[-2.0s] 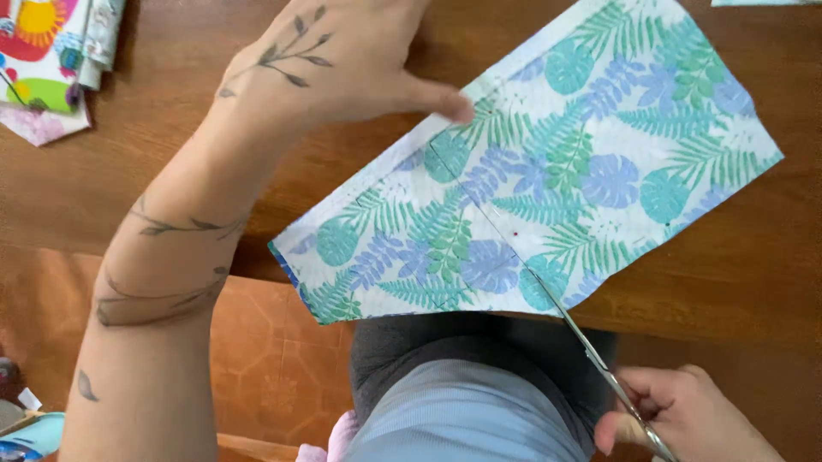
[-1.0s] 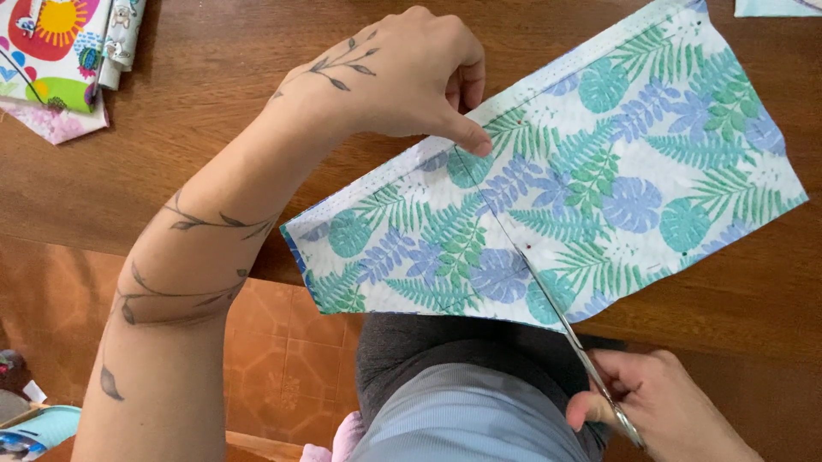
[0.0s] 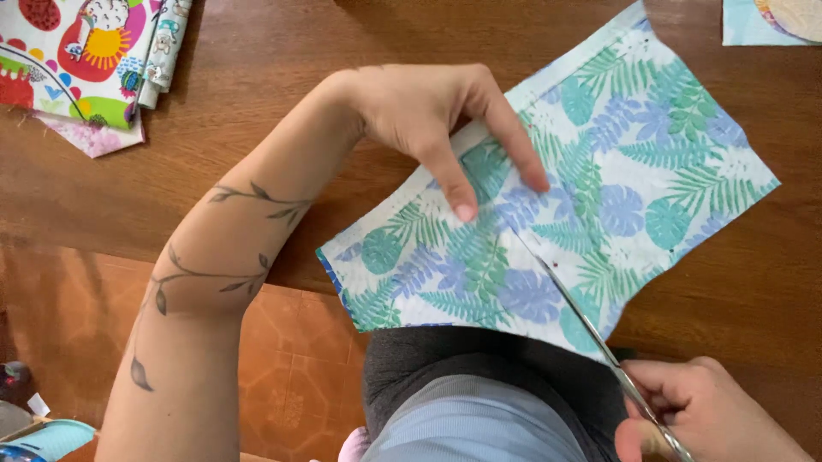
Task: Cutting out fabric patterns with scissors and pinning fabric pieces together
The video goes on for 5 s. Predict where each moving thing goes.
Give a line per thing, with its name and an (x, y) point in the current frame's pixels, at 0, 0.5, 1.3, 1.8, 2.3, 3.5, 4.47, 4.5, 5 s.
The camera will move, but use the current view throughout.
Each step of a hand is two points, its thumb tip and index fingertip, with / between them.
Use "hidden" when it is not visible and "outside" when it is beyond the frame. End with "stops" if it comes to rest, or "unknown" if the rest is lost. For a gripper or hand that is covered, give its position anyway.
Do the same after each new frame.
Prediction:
metal scissors: (616, 368) (606, 365) (567, 380) (547, 356) (546, 356) (520, 324) (520, 319) (520, 318) (519, 306)
large leaf-print fabric piece: (591, 199) (583, 205) (567, 229) (561, 228) (563, 226) (596, 240) (611, 268) (613, 270) (637, 266)
left hand: (469, 223)/(543, 186) (463, 249)/(548, 214) (451, 259)/(534, 231) (451, 278)/(534, 250) (452, 273)/(536, 244) (464, 285)/(557, 250) (466, 276)/(531, 257) (466, 276)/(532, 257) (467, 288)/(545, 263)
right hand: (616, 432)/(657, 428) (597, 443)/(642, 425) (542, 439)/(585, 448) (537, 428)/(591, 406) (520, 417)/(588, 409) (493, 377)/(537, 387) (485, 369)/(557, 385) (484, 368)/(554, 385) (496, 360)/(542, 371)

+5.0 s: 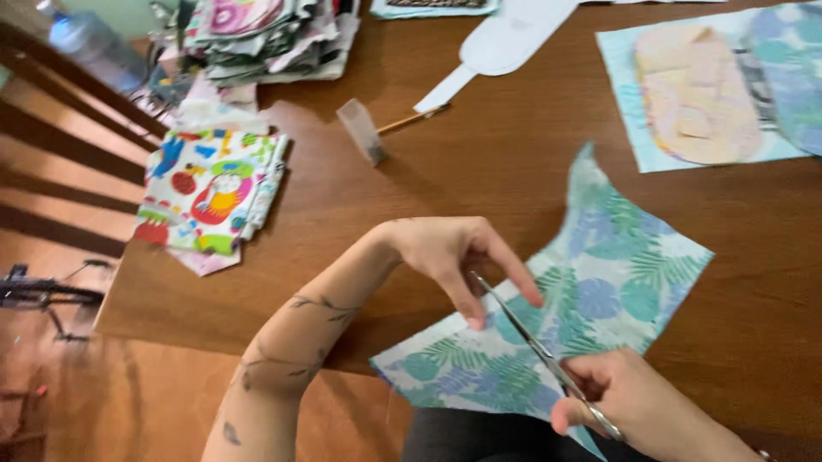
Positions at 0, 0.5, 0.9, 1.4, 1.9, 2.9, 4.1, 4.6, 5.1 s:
metal scissors: (547, 358) (552, 361) (713, 295) (745, 270) outside outside outside outside outside
large leaf-print fabric piece: (597, 289) (597, 268) (592, 233) (603, 241) (645, 294) (651, 298) (639, 312) (650, 312) (654, 314)
tapered leaf-print fabric offcut: hidden (461, 364) (453, 302) stops
left hand: (479, 328)/(536, 302) (472, 315)/(534, 283) (459, 246)/(485, 219) (509, 222)/(520, 180) (618, 235)/(616, 221) (566, 290)/(583, 254) (598, 440)/(587, 451) (604, 434)/(603, 437) (612, 447)/(607, 448)
right hand: (540, 414)/(584, 418) (554, 410)/(595, 422) (675, 348)/(667, 357) (716, 321)/(690, 304) (765, 310)/(819, 299) outside/(821, 299) outside outside outside

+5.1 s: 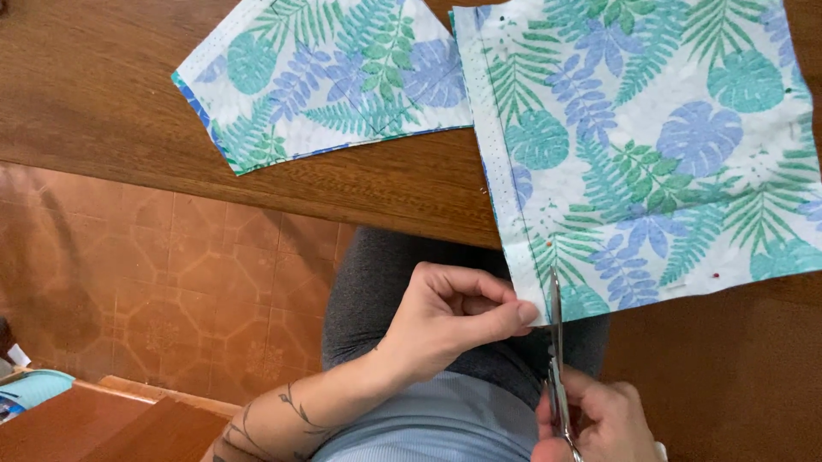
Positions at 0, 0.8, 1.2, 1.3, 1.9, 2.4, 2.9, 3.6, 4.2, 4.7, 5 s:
metal scissors: (556, 370) (559, 378) (557, 386) (556, 388) (566, 402) (564, 391) (564, 396) (566, 375) (562, 387) (559, 373) (556, 380)
large leaf-print fabric piece: (642, 148) (643, 161) (640, 164) (639, 166) (645, 197) (642, 180) (642, 181) (633, 209) (626, 206) (626, 218) (623, 220)
left hand: (529, 313)/(523, 314) (529, 320)/(524, 322) (526, 325)/(521, 327) (525, 327)/(519, 328) (530, 326)/(525, 337) (528, 317)/(525, 325) (529, 312)/(515, 317) (530, 317)/(508, 346) (527, 311)/(513, 326) (519, 305)/(480, 341) (517, 307)/(476, 343)
right hand: (550, 446)/(547, 428) (535, 451)/(564, 449) outside/(569, 457) outside/(572, 457) outside/(566, 454) outside/(567, 446) outside/(566, 446) (551, 457)/(555, 429) (532, 458)/(563, 435) (548, 457)/(530, 363) (540, 453)/(541, 401)

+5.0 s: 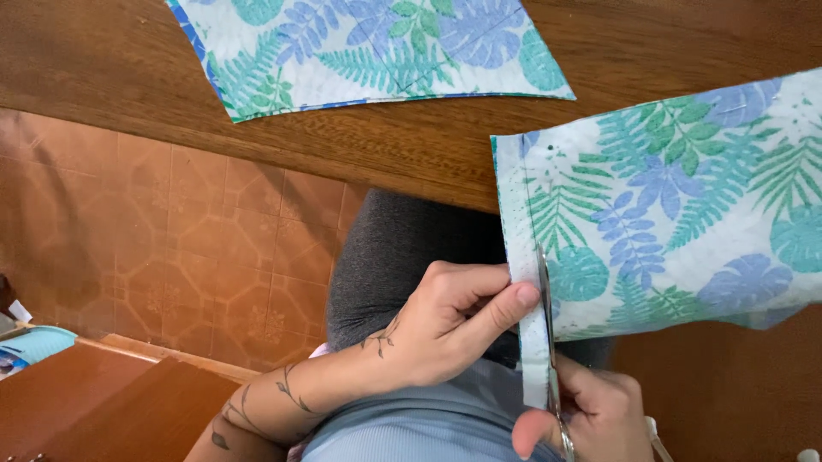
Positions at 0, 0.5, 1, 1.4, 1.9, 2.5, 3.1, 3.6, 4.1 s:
metal scissors: (552, 364) (552, 365) (554, 359) (551, 358) (545, 366) (545, 353) (611, 305) (579, 203) (565, 201)
large leaf-print fabric piece: (665, 218) (663, 214) (670, 237) (668, 234) (651, 226) (659, 259) (764, 241) (693, 122) (694, 83)
narrow fabric selvage strip: hidden hidden hidden hidden hidden hidden hidden (545, 179) (532, 149)
left hand: (532, 295)/(483, 325) (528, 282)/(478, 312) (528, 285)/(493, 316) (525, 282)/(488, 317) (499, 245)/(466, 289) (514, 275)/(479, 315) (584, 215)/(543, 260) (543, 100)/(520, 176) (514, 47)/(487, 112)
right hand: (527, 432)/(532, 381) (515, 429)/(548, 407) (536, 439)/(538, 393) (519, 433)/(550, 411) (514, 436)/(556, 418) (519, 444)/(536, 407) (557, 378)/(603, 370) (569, 286)/(589, 285) (544, 276)/(574, 277)

